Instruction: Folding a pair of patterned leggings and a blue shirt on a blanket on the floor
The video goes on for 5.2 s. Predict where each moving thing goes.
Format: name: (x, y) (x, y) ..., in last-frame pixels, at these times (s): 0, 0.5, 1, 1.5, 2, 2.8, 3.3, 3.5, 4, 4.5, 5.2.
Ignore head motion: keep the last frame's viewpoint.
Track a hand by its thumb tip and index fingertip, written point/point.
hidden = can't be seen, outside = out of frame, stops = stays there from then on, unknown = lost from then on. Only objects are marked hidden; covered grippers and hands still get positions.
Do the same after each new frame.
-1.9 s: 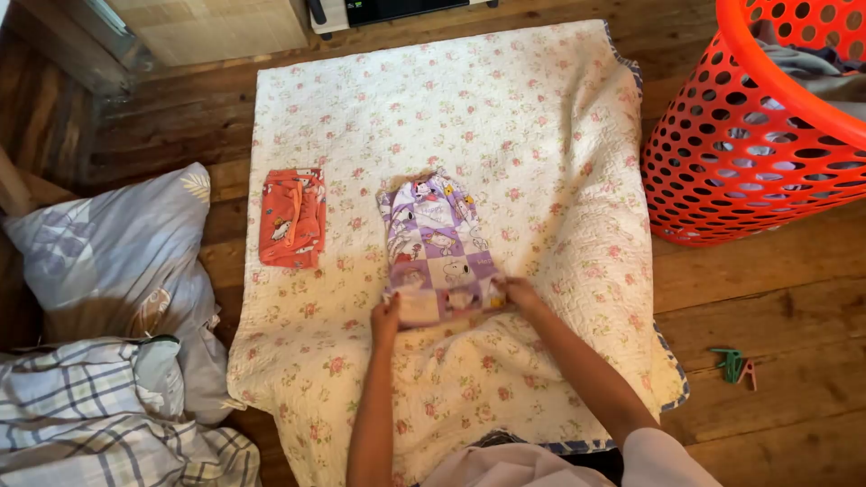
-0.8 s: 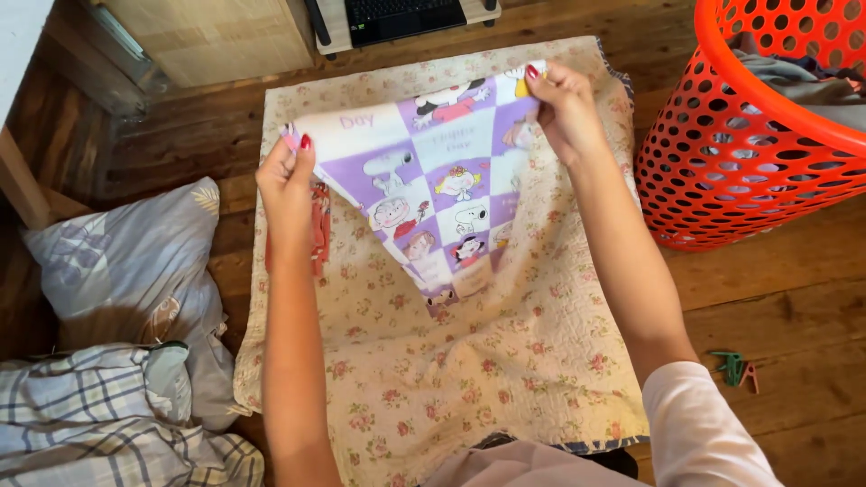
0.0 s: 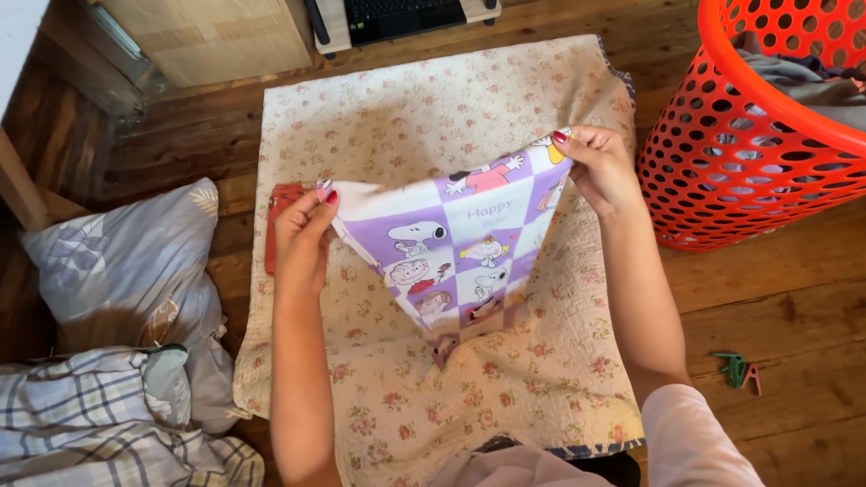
purple and white checkered cartoon leggings: (453, 243) (444, 216) (452, 245) (424, 152) (435, 249) (441, 258) (441, 256) (444, 253) (446, 248) (443, 242) (447, 256)
left hand: (334, 200)/(339, 189) (340, 203)/(337, 188) (337, 209)/(335, 199) (328, 128)/(325, 114) (397, 327)/(395, 327) (415, 337)/(405, 317) (427, 260)/(424, 250) (419, 220)/(410, 190) (424, 190)/(420, 187) (459, 287)/(456, 277) (389, 231)/(387, 229)
right hand: (557, 139)/(552, 141) (551, 153)/(551, 149) (555, 155)/(556, 152) (516, 84)/(521, 93) (516, 300)/(516, 303) (508, 312)/(517, 313) (485, 275)/(486, 262) (485, 271)/(486, 256) (477, 256)/(481, 238) (492, 233)/(488, 223) (472, 207)/(474, 209)

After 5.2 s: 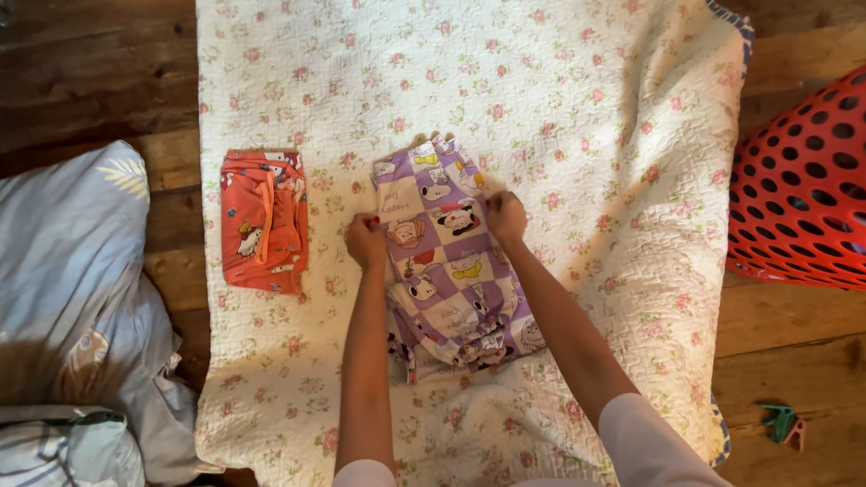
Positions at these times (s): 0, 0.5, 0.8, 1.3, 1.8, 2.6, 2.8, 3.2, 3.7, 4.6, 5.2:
left hand: (378, 221)/(375, 219) (379, 211)/(376, 213) (388, 203)/(380, 206) (382, 200)/(378, 200) (387, 189)/(385, 171) (432, 204)/(419, 177) (405, 205)/(383, 184) (446, 340)/(449, 294) (460, 374)/(475, 326) (410, 232)/(404, 223) (403, 222)/(399, 184)
right hand: (485, 201)/(487, 201) (472, 180)/(479, 176) (458, 190)/(461, 183) (477, 166)/(479, 167) (471, 148)/(471, 150) (443, 176)/(449, 150) (460, 175)/(472, 148) (500, 303)/(479, 267) (510, 344)/(482, 310) (469, 233)/(476, 203) (482, 212)/(467, 180)

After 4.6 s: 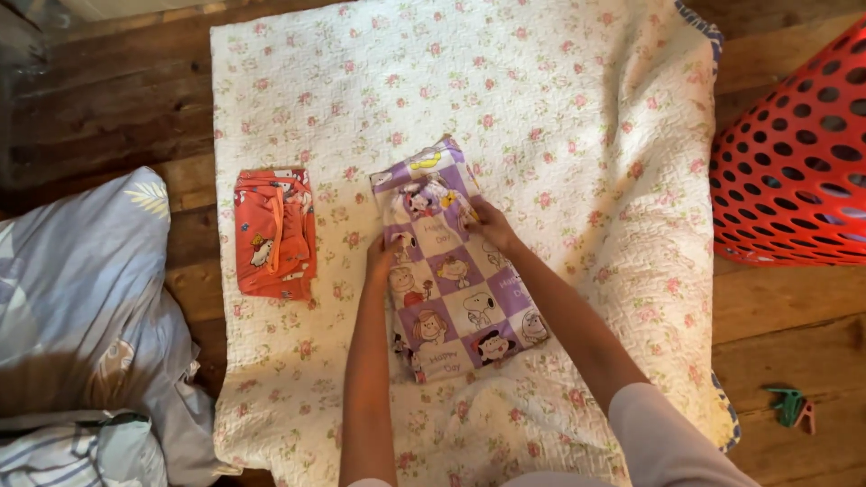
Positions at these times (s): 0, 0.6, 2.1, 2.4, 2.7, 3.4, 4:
purple and white checkered cartoon leggings: (449, 265) (447, 262) (441, 263) (440, 268) (449, 300) (451, 286) (446, 282)
left hand: (403, 236)/(397, 229) (394, 226)/(388, 191) (426, 370)/(421, 340) (402, 361)/(409, 345) (404, 396)/(407, 388) (419, 340)/(385, 310) (407, 329)/(399, 307)
right hand: (454, 232)/(460, 206) (465, 212)/(448, 183) (519, 329)/(511, 316) (529, 316)/(525, 312) (547, 364)/(542, 361) (513, 295)/(517, 260) (507, 299)/(508, 268)

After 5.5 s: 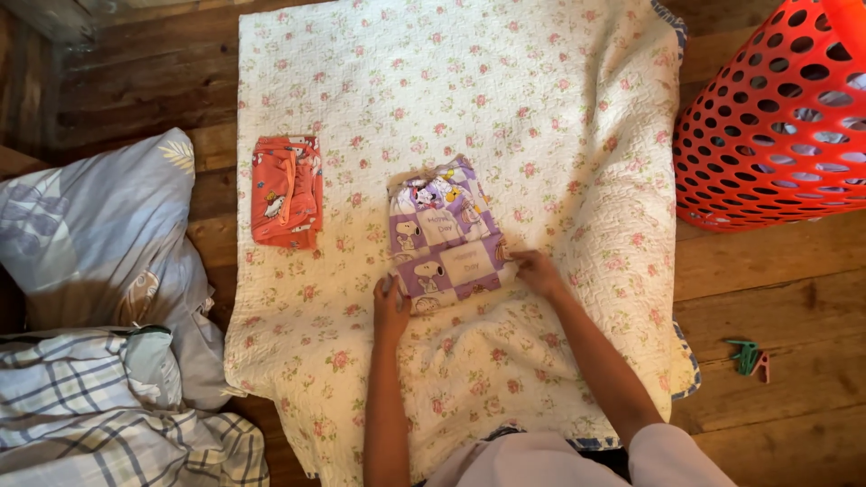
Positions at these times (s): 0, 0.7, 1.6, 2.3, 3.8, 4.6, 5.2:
purple and white checkered cartoon leggings: (444, 235) (440, 238) (445, 257) (450, 259) (451, 263) (449, 266) (460, 279)
left hand: (411, 300)/(398, 276) (409, 285)/(407, 273) (413, 300)/(402, 302) (434, 278)/(432, 274) (437, 331)/(434, 329) (431, 335)/(424, 330) (422, 389)/(417, 369)
right hand: (515, 274)/(507, 254) (489, 256)/(488, 248) (492, 309)/(491, 287) (466, 261)/(480, 233) (513, 304)/(517, 269) (486, 277)/(484, 277) (539, 353)/(530, 339)

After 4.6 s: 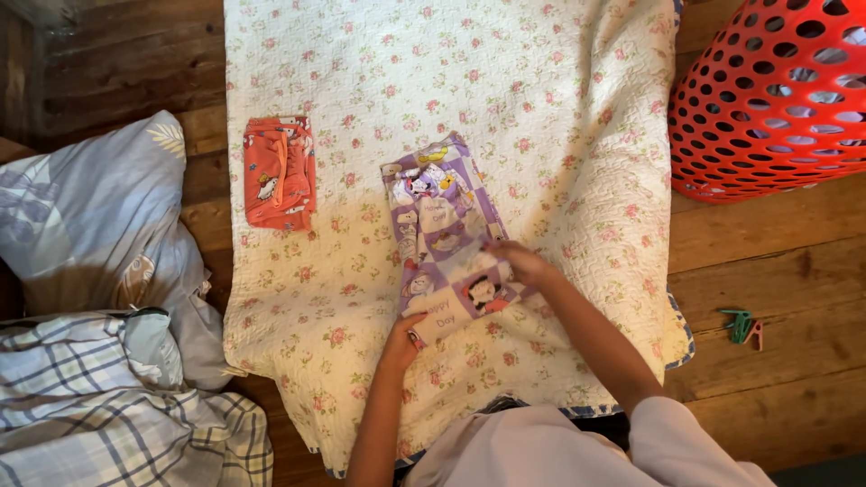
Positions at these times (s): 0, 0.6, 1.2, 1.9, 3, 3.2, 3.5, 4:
purple and white checkered cartoon leggings: (447, 241) (457, 253) (465, 267) (450, 234) (447, 225) stops
left hand: (430, 310)/(423, 306) (421, 361)/(416, 343) (423, 389)/(421, 398) (422, 297)/(391, 272) (463, 284)/(450, 252) (463, 309)/(451, 259) (428, 307)/(420, 268) (417, 281)/(411, 278)
right hand: (483, 250)/(481, 251) (537, 323)/(527, 311) (562, 338)/(562, 336) (509, 267)/(514, 230) (457, 261)/(451, 234) (468, 281)/(461, 241) (505, 280)/(484, 252) (511, 236)/(504, 235)

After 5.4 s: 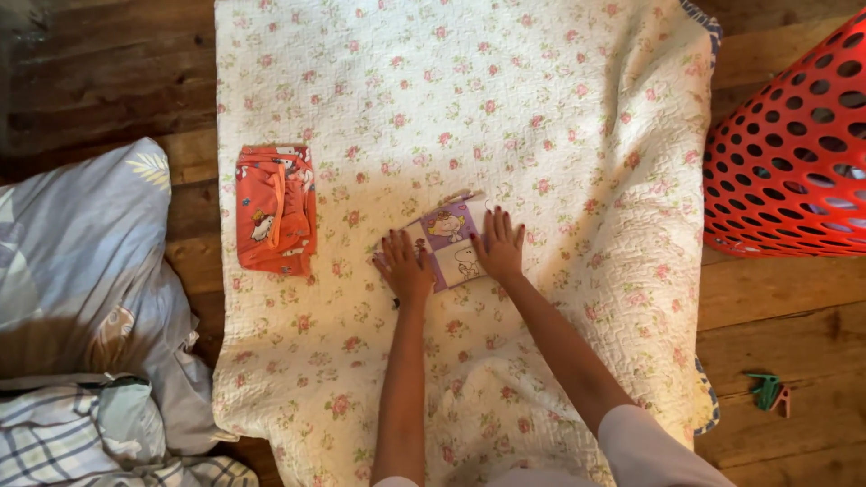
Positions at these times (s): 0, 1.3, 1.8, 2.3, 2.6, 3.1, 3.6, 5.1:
purple and white checkered cartoon leggings: (447, 246) (441, 258) (367, 248) (271, 212) (270, 210) (264, 206) stops
left hand: (424, 252)/(405, 231) (414, 276)/(403, 274) (344, 262)/(334, 254) (274, 243)/(256, 260) (281, 254)/(245, 277) (282, 219)/(255, 203) (317, 236)/(264, 229) (721, 287)/(753, 231)
right hand: (469, 234)/(485, 209) (488, 273)/(493, 264) (385, 225)/(428, 178) (296, 196)/(323, 151) (294, 185)/(285, 153) (262, 190)/(241, 170) (297, 215)/(295, 176) outside

